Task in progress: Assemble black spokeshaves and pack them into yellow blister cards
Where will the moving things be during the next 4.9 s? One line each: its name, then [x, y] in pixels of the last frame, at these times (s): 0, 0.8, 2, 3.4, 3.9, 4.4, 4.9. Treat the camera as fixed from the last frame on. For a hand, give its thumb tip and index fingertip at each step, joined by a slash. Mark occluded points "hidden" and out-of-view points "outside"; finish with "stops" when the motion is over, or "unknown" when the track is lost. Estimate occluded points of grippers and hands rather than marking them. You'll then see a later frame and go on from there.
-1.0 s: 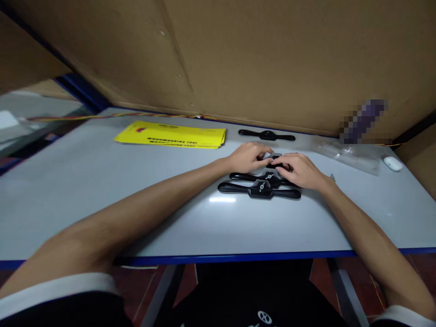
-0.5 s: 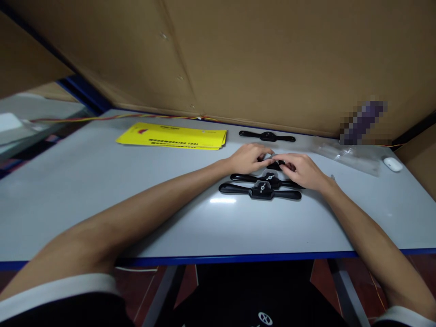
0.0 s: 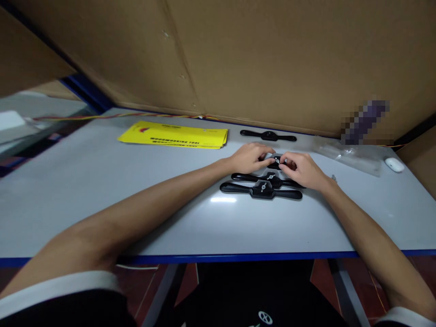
right hand: [281, 167]/[280, 167] [284, 164]/[274, 161] [284, 165]/[272, 161] [285, 166]/[275, 162] [287, 159]/[282, 157] [283, 166]/[277, 157] [283, 167]/[280, 163]

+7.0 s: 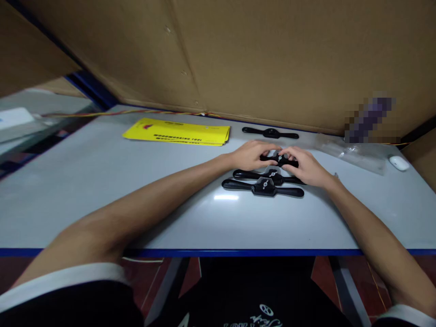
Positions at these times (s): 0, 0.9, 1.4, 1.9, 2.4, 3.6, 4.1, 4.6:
black spokeshave: [280, 159] [279, 159] [279, 159] [277, 162] [274, 167] stops
black spokeshave: [271, 134] [271, 134] [271, 134] [272, 134] [272, 134] [276, 157] stops
left hand: [278, 164]/[280, 151] [278, 161]/[278, 153] [276, 160]/[276, 158] [264, 134]/[271, 132] [263, 136]/[269, 131] [267, 145]/[271, 150] [268, 146]/[270, 151] [270, 153]/[272, 152]
right hand: [284, 166]/[279, 158] [283, 165]/[283, 160] [282, 164]/[284, 159] [285, 167]/[281, 163] [301, 153]/[291, 147] [304, 159]/[307, 158] [304, 164]/[308, 156] [297, 152]/[296, 152]

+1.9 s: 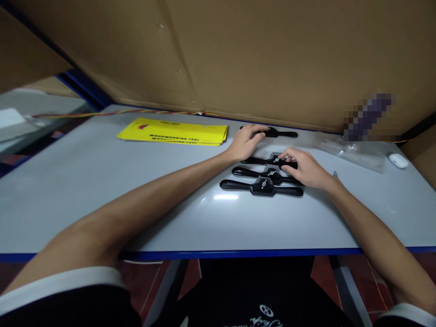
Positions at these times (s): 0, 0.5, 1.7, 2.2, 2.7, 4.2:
black spokeshave: [270, 133] [270, 132] [275, 156] [274, 157] [275, 157] [279, 153]
steel spokeshave blade: hidden [298, 155] [300, 156] [302, 157] [291, 151] [279, 149]
left hand: [262, 133]/[269, 130] [261, 135]/[267, 130] [265, 144]/[269, 149] [267, 145]/[269, 150] [268, 153]/[271, 151] [269, 156]/[271, 151]
right hand: [283, 166]/[279, 162] [300, 151]/[290, 146] [303, 158]/[306, 157] [303, 162]/[307, 154] [295, 150]/[295, 151] [307, 152]/[302, 151]

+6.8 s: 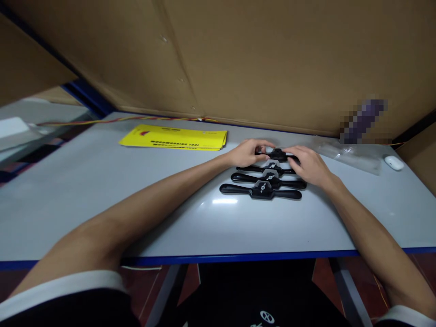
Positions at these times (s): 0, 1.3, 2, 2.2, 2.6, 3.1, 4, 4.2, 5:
small silver thumb screw: hidden [287, 147] [283, 148] [281, 146] [278, 147] [277, 145] [281, 140] [281, 142] [284, 142]
left hand: [268, 158]/[274, 150] [267, 160]/[276, 153] [267, 159]/[270, 154] [266, 159]/[267, 156] [270, 159]/[276, 148] [270, 158]/[272, 149] [276, 151]/[276, 147] [276, 150]/[277, 146] [275, 148]/[278, 143]
right hand: [290, 158]/[281, 153] [288, 150]/[289, 148] [281, 151]/[284, 146] [281, 150]/[283, 145] [279, 151]/[279, 147] [276, 148]/[278, 143] [277, 143]/[281, 140] [281, 142]/[281, 141] [285, 143]/[279, 143]

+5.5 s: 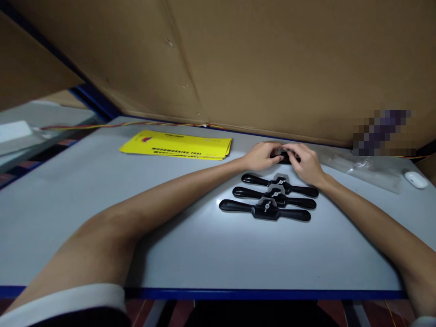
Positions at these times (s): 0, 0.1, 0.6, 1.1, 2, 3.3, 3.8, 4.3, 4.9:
right hand: [289, 153]/[280, 151] [287, 155]/[279, 154] [289, 154]/[282, 154] [287, 157]/[278, 154] [286, 157]/[277, 154] [286, 160]/[280, 155] [283, 157]/[285, 157] [284, 157]/[286, 161] [289, 158]/[282, 157]

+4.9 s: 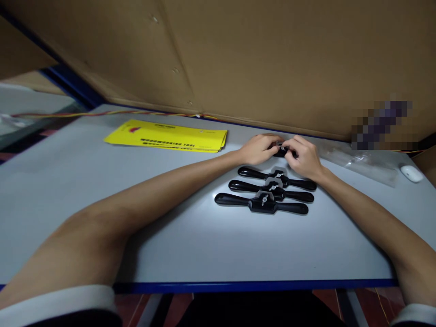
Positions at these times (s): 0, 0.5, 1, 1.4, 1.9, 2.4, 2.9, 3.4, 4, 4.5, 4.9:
left hand: [277, 148]/[284, 144] [277, 147]/[284, 145] [279, 148]/[284, 146] [277, 150]/[284, 145] [277, 153]/[283, 146] [277, 153]/[283, 145] [279, 153]/[281, 148] [278, 149]/[284, 142] [279, 156]/[283, 145] stops

